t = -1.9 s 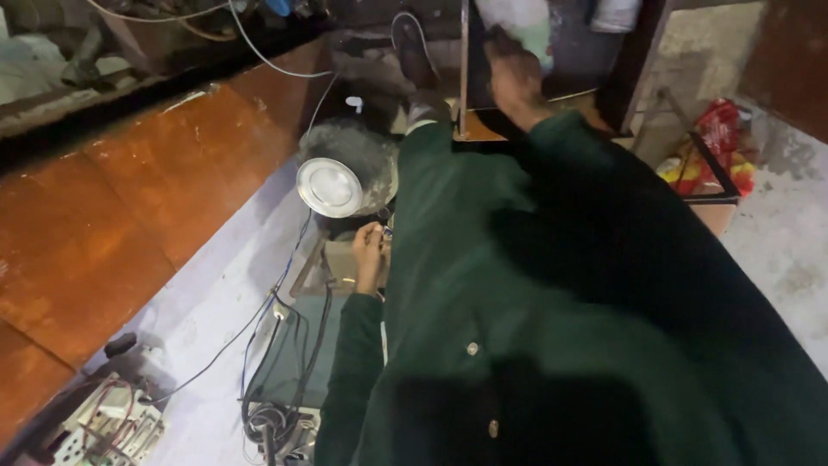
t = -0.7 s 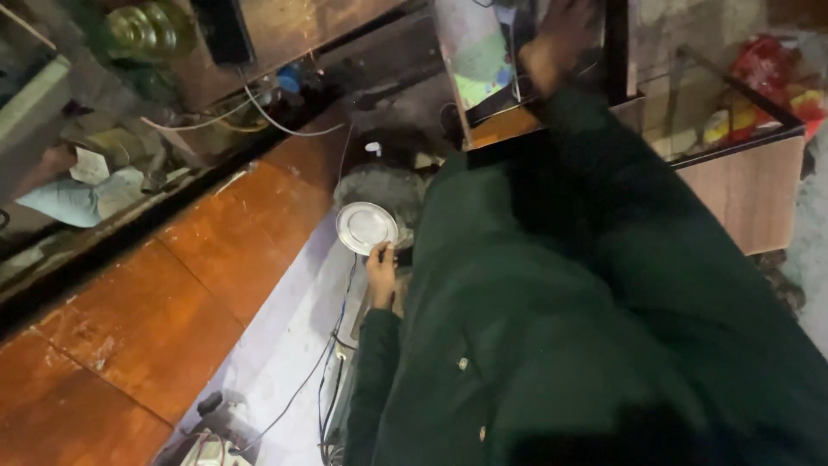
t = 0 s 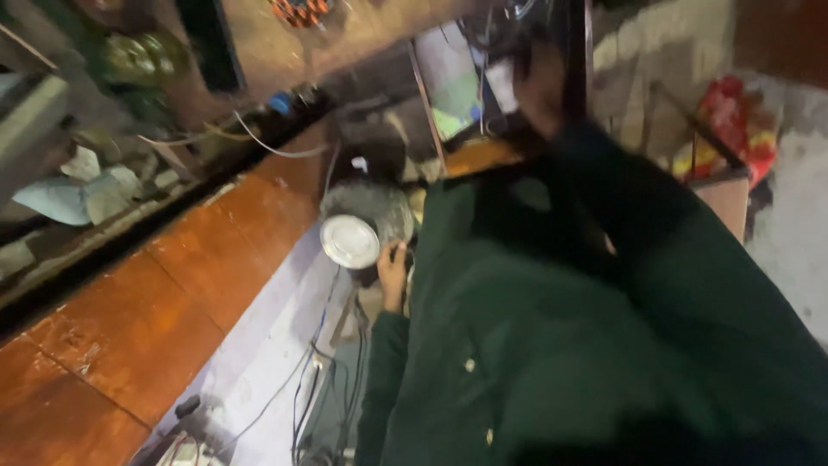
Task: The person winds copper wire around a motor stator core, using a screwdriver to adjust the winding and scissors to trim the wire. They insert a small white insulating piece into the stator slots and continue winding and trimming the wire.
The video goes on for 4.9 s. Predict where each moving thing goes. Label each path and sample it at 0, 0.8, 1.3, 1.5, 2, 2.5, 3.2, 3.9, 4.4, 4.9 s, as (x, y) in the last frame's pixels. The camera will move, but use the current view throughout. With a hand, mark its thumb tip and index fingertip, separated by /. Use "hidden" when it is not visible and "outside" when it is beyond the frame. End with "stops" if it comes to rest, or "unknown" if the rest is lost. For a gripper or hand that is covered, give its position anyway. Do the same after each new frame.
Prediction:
wooden drawer: (498, 88) (456, 21) (381, 28) (381, 28) (381, 28) (381, 28) (381, 28) (381, 28) (381, 28) hidden
long cream insulating sleeve: hidden hidden hidden hidden hidden hidden (629, 390) (479, 210) (383, 225) (132, 26)
left hand: (404, 236)/(403, 233) (360, 165)/(344, 148) (574, 176)/(574, 156) (599, 316)/(617, 304) (687, 285)/(691, 269) (704, 364)/(697, 356) (561, 363)/(572, 367) (472, 273)/(483, 274) (214, 323)/(251, 309) (159, 170)/(195, 144)
right hand: (505, 42)/(512, 15) (453, 104)/(448, 82) (710, 385)/(719, 383) outside outside unknown

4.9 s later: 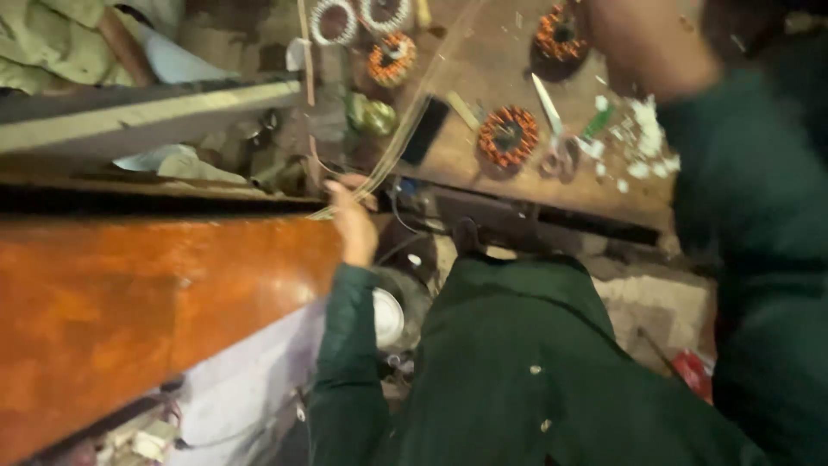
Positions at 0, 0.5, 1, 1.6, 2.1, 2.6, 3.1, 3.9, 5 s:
long cream insulating sleeve: (417, 110) (494, 73) (459, 103) (434, 184) (434, 188) (446, 193) (435, 202) (441, 222) (434, 213)
large scissors: (555, 132) (555, 132) (549, 110) (534, 204) (437, 281) (422, 276) (456, 256) (449, 278) (465, 256)
left hand: (329, 182)/(360, 182) (369, 205)/(387, 211) (380, 241)/(383, 239) (400, 267)/(390, 260) (411, 271)/(394, 266) (406, 267)/(406, 260) (419, 272)/(420, 268) (433, 284)/(437, 281) (425, 258)/(431, 254)
right hand: (589, 29)/(590, 15) (544, 140)/(563, 126) (521, 136)/(540, 116) (546, 248)/(535, 228) (458, 305)/(438, 294) (446, 301)/(427, 294) (476, 292)/(476, 261) (474, 310)/(455, 286) (476, 288)/(482, 268)

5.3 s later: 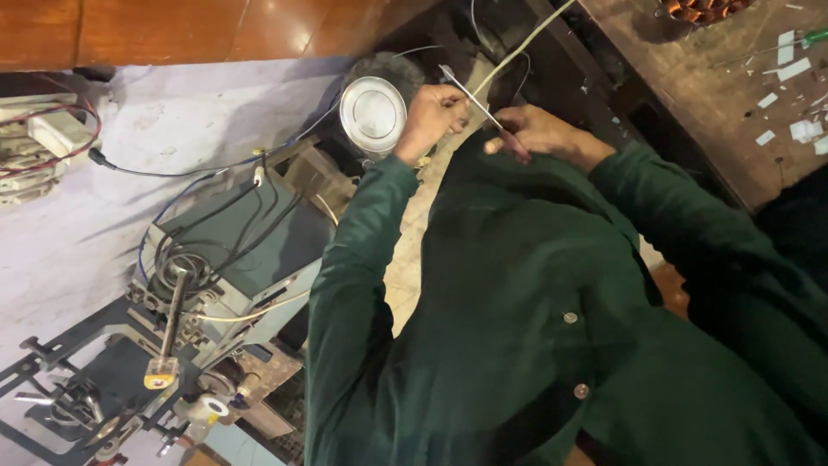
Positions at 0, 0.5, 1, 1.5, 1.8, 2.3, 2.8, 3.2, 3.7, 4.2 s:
long cream insulating sleeve: (521, 47) (532, 38) (515, 48) outside stops
large scissors: (492, 119) (519, 105) (511, 115) (516, 120) (797, 74) outside stops
copper-wound stator with green hub: (709, 3) (709, 3) (709, 3) (709, 3) (709, 3) (709, 3) (709, 3) outside outside outside
left hand: (470, 101)/(473, 102) (456, 61)/(452, 56) (478, 94)/(487, 98) (461, 117)/(467, 112) (611, 113)/(618, 104) (794, 66)/(802, 47) (690, 113)/(725, 45) outside/(623, 25) (595, 39)/(576, 63) (669, 39)/(673, 32)
right hand: (488, 151)/(498, 143) (505, 142)/(526, 135) (497, 158)/(525, 144) (517, 177)/(522, 126) (752, 105)/(782, 84) (749, 149)/(769, 137) (732, 96)/(735, 94) (689, 69)/(705, 59) (628, 41)/(649, 12) (721, 85)/(706, 92)

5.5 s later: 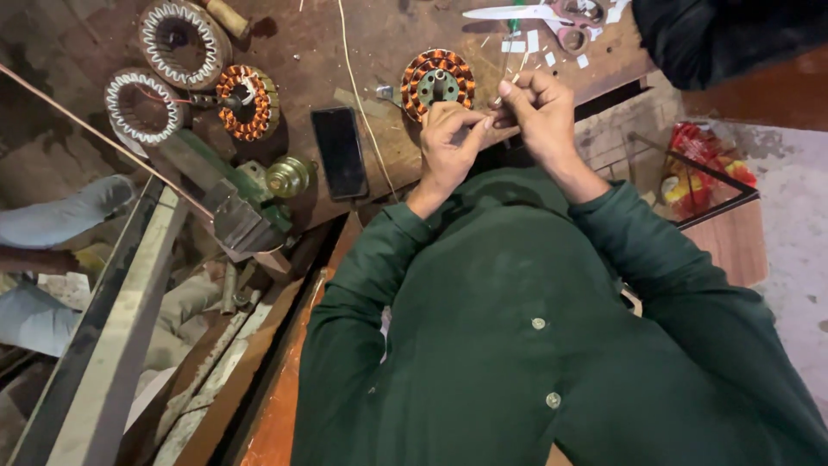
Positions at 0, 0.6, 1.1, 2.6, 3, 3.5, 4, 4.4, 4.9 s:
short cream sleeve piece: (506, 89) (500, 96) (505, 91) (503, 96) (501, 98) (492, 106) (471, 107) hidden hidden
left hand: (488, 121)/(486, 118) (482, 119)/(477, 116) (486, 121)/(483, 117) (486, 125)/(483, 121) (484, 128)/(481, 122) (476, 134)/(463, 109) (464, 128)/(460, 115) (444, 101)/(443, 98) (429, 91)/(419, 78)
right hand: (506, 86)/(505, 89) (498, 95)/(496, 102) (507, 87)/(505, 93) (503, 90)/(500, 93) (501, 94)/(498, 96) (491, 104)/(488, 98) (472, 110)/(471, 102) (457, 120)/(452, 102) (449, 122)/(452, 116)

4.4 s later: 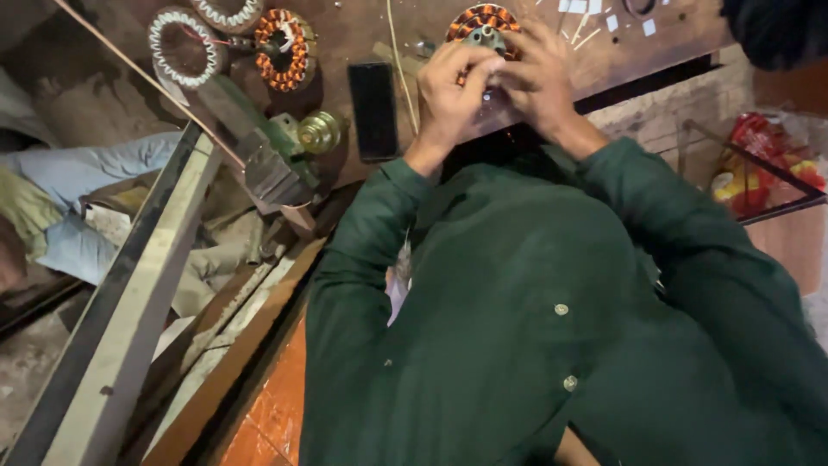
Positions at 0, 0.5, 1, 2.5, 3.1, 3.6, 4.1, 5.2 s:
short cream sleeve piece: (586, 39) (586, 39) (574, 58) (545, 74) hidden hidden hidden hidden
short cream sleeve piece: hidden hidden hidden (589, 38) (589, 38) hidden hidden (499, 83)
left hand: (493, 61)/(492, 56) (477, 49)/(468, 33) (531, 91)/(523, 87) (513, 104)/(511, 93) (502, 109)/(501, 101) (490, 39)/(488, 26) (477, 46)/(447, 15) (527, 121)/(531, 106)
right hand: (502, 85)/(500, 64) (493, 87)/(498, 80) (578, 54)/(575, 56) (537, 75)/(539, 76) (494, 117)/(493, 98) (605, 35)/(581, 12) (590, 51)/(584, 42) (497, 96)/(494, 77)

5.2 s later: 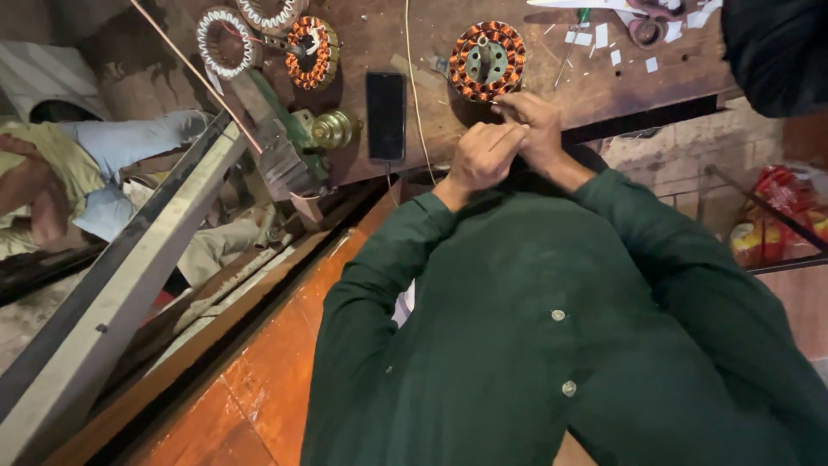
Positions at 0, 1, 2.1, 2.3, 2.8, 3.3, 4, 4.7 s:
short cream sleeve piece: (502, 104) (572, 91) (559, 98) (560, 98) (553, 99) (554, 87) (533, 90) (513, 92)
left hand: (523, 142)/(527, 127) (533, 116)/(531, 112) (536, 119)/(534, 114) (534, 119)/(534, 114) (517, 124)/(515, 102) (516, 118)/(516, 110) (501, 107)/(502, 86) (498, 119)/(499, 104)
right hand: (502, 117)/(500, 99) (577, 86)/(577, 83) (565, 93)/(564, 89) (564, 94)/(563, 93) (554, 97)/(551, 98) (557, 86)/(555, 84) (513, 113)/(514, 99) (509, 100)/(513, 85)

